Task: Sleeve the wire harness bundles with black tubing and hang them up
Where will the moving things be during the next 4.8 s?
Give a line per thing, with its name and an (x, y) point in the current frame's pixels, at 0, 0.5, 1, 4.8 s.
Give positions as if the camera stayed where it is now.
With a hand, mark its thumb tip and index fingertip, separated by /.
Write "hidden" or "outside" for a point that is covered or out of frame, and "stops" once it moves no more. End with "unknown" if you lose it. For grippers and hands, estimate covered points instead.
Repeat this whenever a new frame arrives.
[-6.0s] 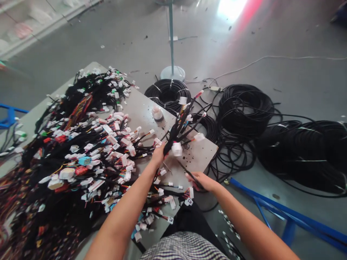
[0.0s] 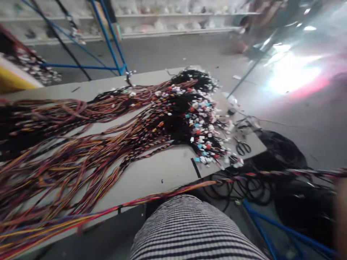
wire harness with white connectors: hidden (266, 156) (283, 116) hidden

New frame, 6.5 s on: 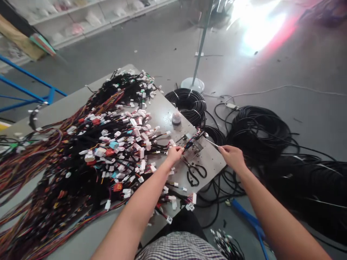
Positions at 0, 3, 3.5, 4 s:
long black tubing: (225, 184) hidden hidden (247, 165)
left hand: (183, 149)/(185, 152) (180, 140)/(183, 151) stops

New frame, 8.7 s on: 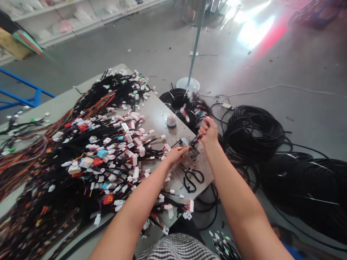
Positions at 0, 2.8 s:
wire harness with white connectors: (196, 139) (184, 142)
black-handled scissors: (191, 178) (196, 184)
left hand: (190, 147)/(186, 155) (174, 146)/(176, 158)

